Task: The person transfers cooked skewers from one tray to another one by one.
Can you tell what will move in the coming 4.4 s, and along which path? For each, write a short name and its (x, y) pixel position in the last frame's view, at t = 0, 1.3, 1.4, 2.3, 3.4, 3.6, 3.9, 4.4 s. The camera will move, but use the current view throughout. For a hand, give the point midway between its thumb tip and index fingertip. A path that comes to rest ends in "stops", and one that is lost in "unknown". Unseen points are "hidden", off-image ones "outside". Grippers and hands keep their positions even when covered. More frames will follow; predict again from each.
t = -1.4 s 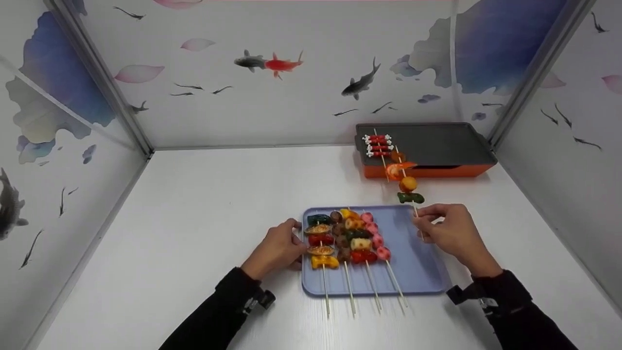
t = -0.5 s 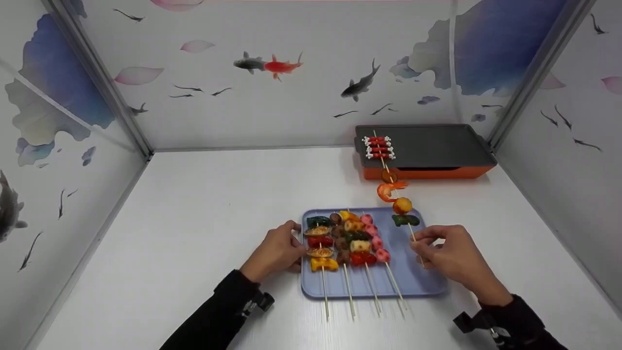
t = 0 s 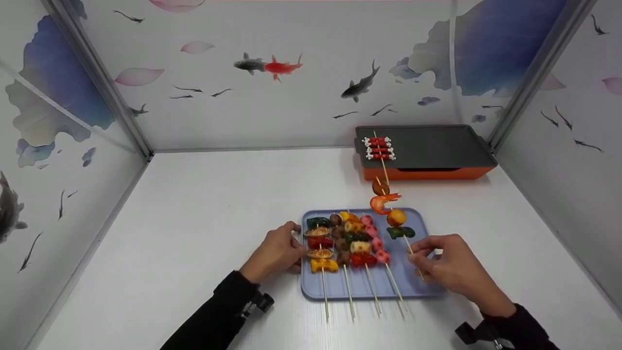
shrimp and vegetable skewer: (395, 217) (393, 241) stops
right hand: (412, 257) (414, 279) (413, 280) (408, 283) (411, 274) (412, 273) (414, 270) (422, 259)

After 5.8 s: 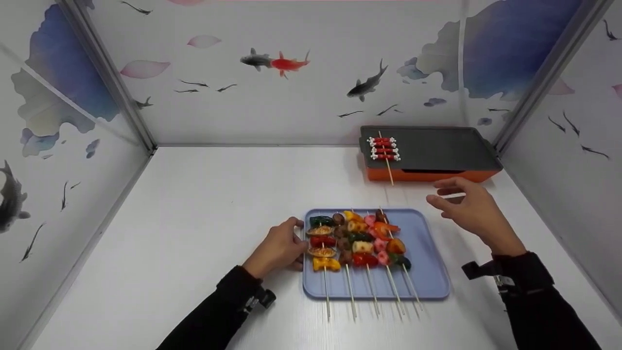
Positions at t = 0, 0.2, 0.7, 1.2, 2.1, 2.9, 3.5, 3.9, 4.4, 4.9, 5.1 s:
right hand: (432, 193) (428, 187) (414, 178) (404, 174) (393, 170) (392, 171) (394, 174) (397, 178) stops

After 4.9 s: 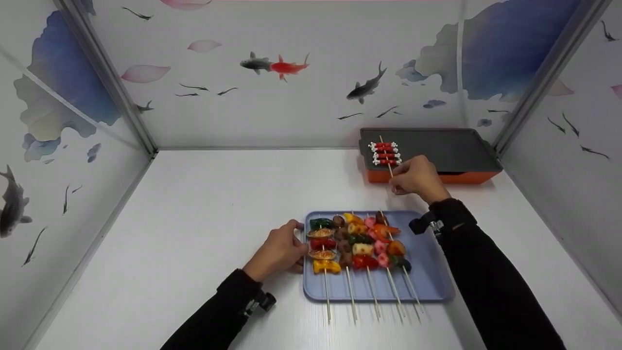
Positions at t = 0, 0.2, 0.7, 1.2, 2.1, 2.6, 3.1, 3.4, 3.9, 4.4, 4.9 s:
red meat skewer with white bones: (386, 157) (386, 158) (389, 158) (392, 158) (396, 163) (397, 170) (400, 179) (399, 183) (402, 192) (404, 200) (407, 210)
right hand: (394, 181) (395, 181) (398, 183) (399, 184) (403, 193) (404, 201) (408, 212) (408, 218) (412, 228) (414, 236) (419, 246)

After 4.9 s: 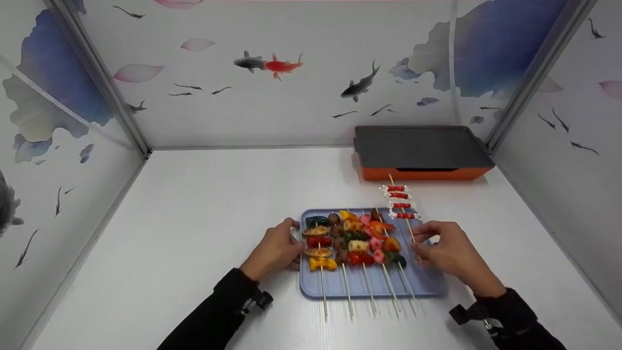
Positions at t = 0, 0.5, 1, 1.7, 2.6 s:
red meat skewer with white bones: (401, 206) (403, 216) (404, 225) (407, 235) (407, 236)
right hand: (414, 242) (416, 252) (422, 261) (425, 270) (425, 271)

